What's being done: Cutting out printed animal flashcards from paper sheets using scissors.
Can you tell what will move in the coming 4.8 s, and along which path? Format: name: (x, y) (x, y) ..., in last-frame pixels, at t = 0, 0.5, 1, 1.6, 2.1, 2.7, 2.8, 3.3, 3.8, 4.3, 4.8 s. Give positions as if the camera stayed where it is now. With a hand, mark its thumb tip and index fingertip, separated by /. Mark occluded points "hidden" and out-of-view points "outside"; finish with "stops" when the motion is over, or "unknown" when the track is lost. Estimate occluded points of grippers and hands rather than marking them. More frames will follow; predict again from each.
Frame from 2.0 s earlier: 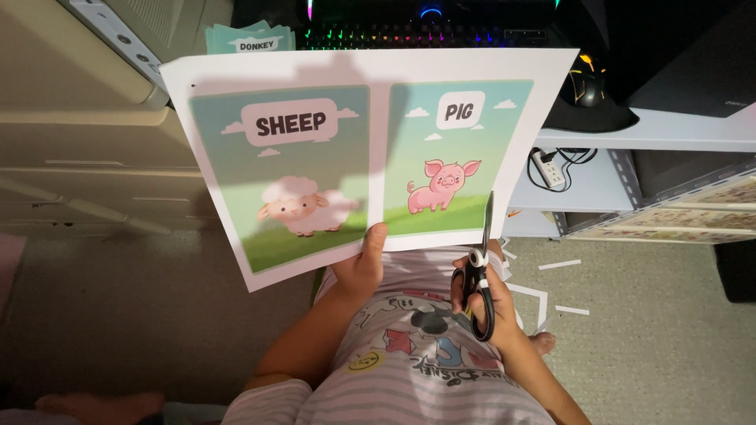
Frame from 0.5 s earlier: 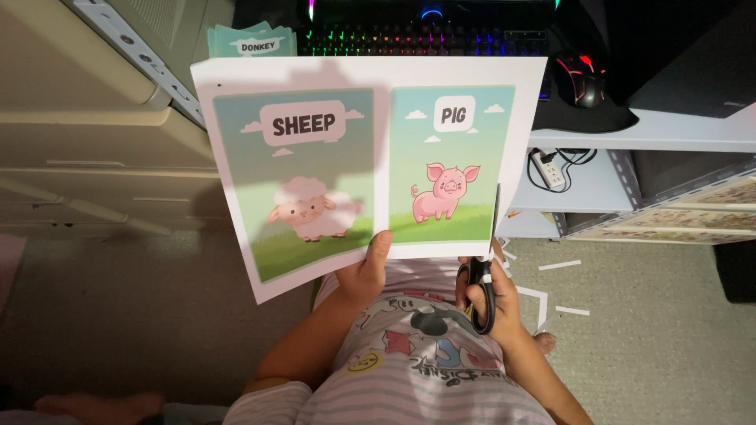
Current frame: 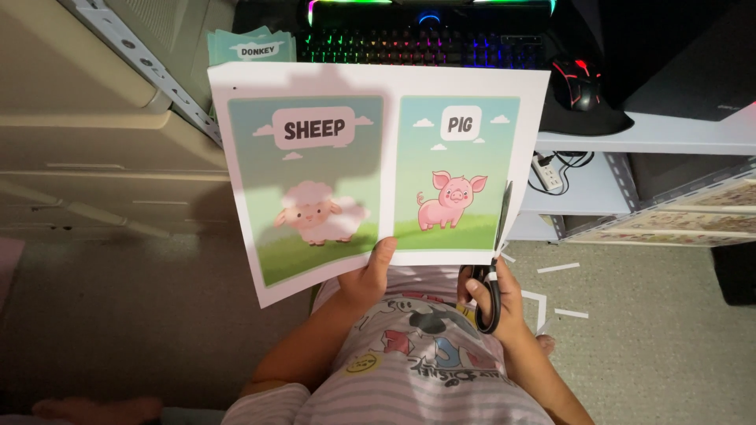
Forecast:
sheep and pig flashcard sheet: (385, 175) (388, 161) (392, 161) (400, 184) (398, 187) (408, 198) (409, 197) (410, 199) (415, 212) stops
black-handled scissors: (491, 267) (487, 261) (480, 253) (495, 259) (493, 261) (505, 258) (506, 258) (503, 261) (515, 254) stops
left hand: (393, 244)/(360, 213) (391, 245)/(370, 221) (396, 220)/(379, 193) (396, 235)/(367, 198) (395, 240)/(365, 205) (411, 243)/(377, 211) (411, 244)/(375, 211) (414, 249)/(380, 217) (411, 261)/(379, 226) stops
right hand: (470, 280)/(467, 248) (465, 274)/(468, 245) (458, 268)/(458, 251) (473, 276)/(473, 245) (470, 276)/(467, 256) (488, 275)/(492, 233) (487, 275)/(492, 234) (478, 278)/(479, 253) (488, 268)/(492, 235) (495, 265)/(500, 232) (495, 262)/(493, 236)

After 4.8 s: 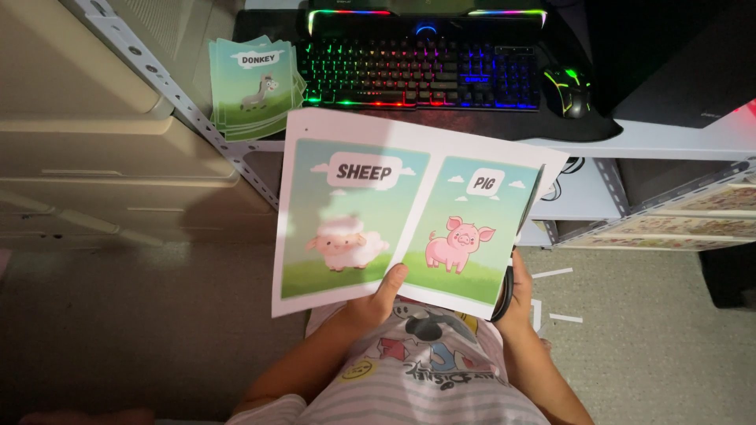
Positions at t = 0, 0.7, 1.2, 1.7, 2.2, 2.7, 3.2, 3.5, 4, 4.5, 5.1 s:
sheep and pig flashcard sheet: (415, 217) (384, 179) (379, 154) (366, 196) (391, 113) (390, 129) (399, 132) (393, 138) stops
black-handled scissors: (513, 257) (470, 252) (483, 262) (568, 310) (513, 270) (470, 257) (496, 252) (501, 254) stops
left hand: (409, 269)/(379, 233) (384, 220)/(307, 190) (403, 232)/(363, 195) (518, 285)/(524, 272) (408, 226)/(364, 181) (392, 195)/(361, 149) (401, 228)/(367, 183) (399, 229)/(366, 189) stops
right hand: (491, 266)/(489, 240) (453, 274)/(450, 255) (464, 287)/(458, 260) (531, 347)/(530, 298) (489, 299)/(481, 271) (464, 283)/(448, 254) (490, 286)/(472, 244) (499, 290)/(479, 245) stops

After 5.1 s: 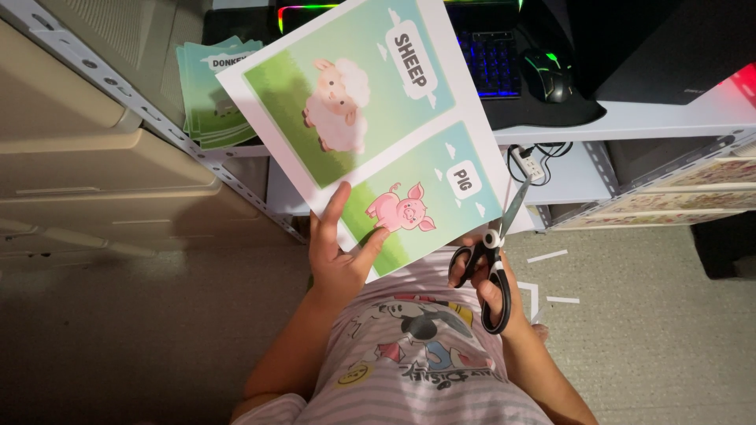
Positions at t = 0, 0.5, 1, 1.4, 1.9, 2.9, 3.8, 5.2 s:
black-handled scissors: (490, 247) (491, 246) (490, 247) (485, 252) (479, 254) (470, 258) stops
left hand: (385, 230)/(343, 190) (387, 230)/(343, 191) (385, 228)/(344, 190) (374, 217)/(336, 178) (367, 214)/(331, 174) (358, 213)/(319, 170) stops
right hand: (486, 285)/(468, 238) (487, 282)/(467, 236) (489, 279)/(466, 237) (487, 284)/(461, 244) (484, 287)/(454, 252) (475, 290)/(449, 263) (481, 296)/(448, 262) (466, 295)/(451, 269)

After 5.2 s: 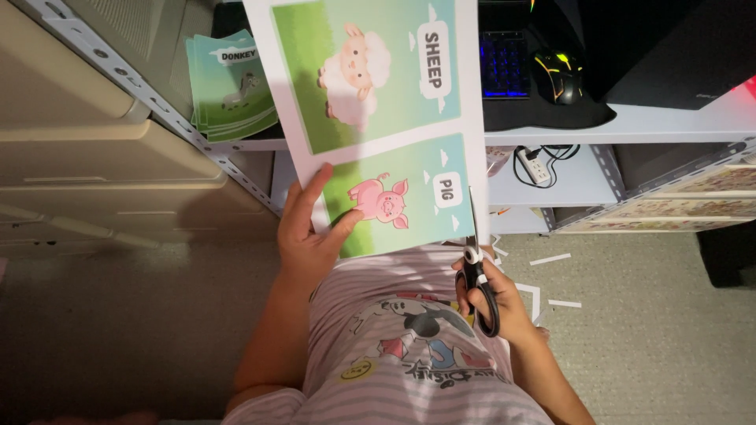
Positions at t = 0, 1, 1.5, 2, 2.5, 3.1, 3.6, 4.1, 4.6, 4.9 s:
sheep and pig flashcard sheet: (384, 128) (396, 140) (412, 147) (425, 155) (424, 157) (435, 183) (478, 161) (450, 171) (422, 113) (428, 125)
black-handled scissors: (475, 262) (479, 260) (487, 258) (494, 255) (493, 257) (557, 216) (586, 211) (573, 206) (450, 276) (462, 251)
left hand: (361, 214)/(325, 170) (369, 224)/(336, 177) (375, 231)/(348, 186) (383, 236)/(357, 190) (380, 236)/(358, 188) (373, 250)/(370, 197) (340, 210)/(344, 153) (400, 210)/(392, 179) (372, 195)/(349, 171) (384, 214)/(357, 188)
right hand: (470, 296)/(455, 269) (474, 287)/(456, 260) (472, 278)/(459, 261) (477, 274)/(468, 261) (473, 274)/(469, 258) (527, 246)/(528, 208) (535, 205)/(555, 206) (516, 208)/(541, 215) (458, 315)/(422, 271) (466, 292)/(436, 248)

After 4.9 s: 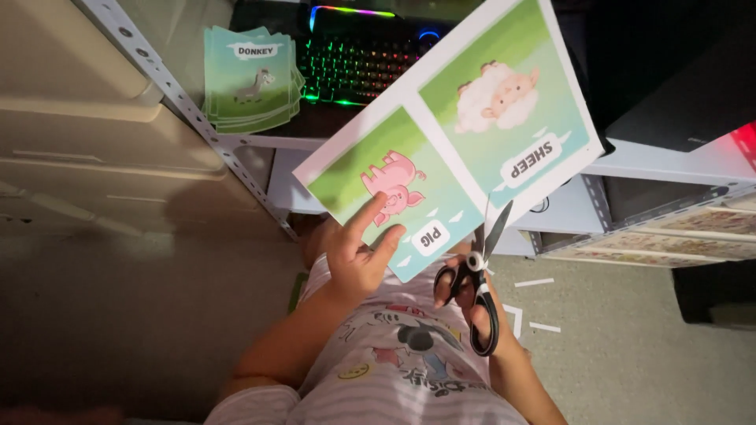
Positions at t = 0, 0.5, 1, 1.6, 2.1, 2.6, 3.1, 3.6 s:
sheep and pig flashcard sheet: (455, 144) (465, 161) (465, 163) (462, 162) (468, 165) (473, 170) (475, 175) (475, 177)
left hand: (401, 225)/(380, 198) (409, 238)/(390, 211) (411, 239)/(391, 211) (407, 236)/(385, 207) (396, 229)/(380, 202) (393, 221)/(380, 193) (395, 219)/(382, 186) (393, 220)/(382, 186)
right hand: (478, 310)/(448, 264) (485, 304)/(460, 253) (486, 304)/(460, 253) (482, 307)/(454, 261) (481, 314)/(451, 268) (480, 319)/(450, 275) (478, 319)/(448, 283) (476, 317)/(447, 286)

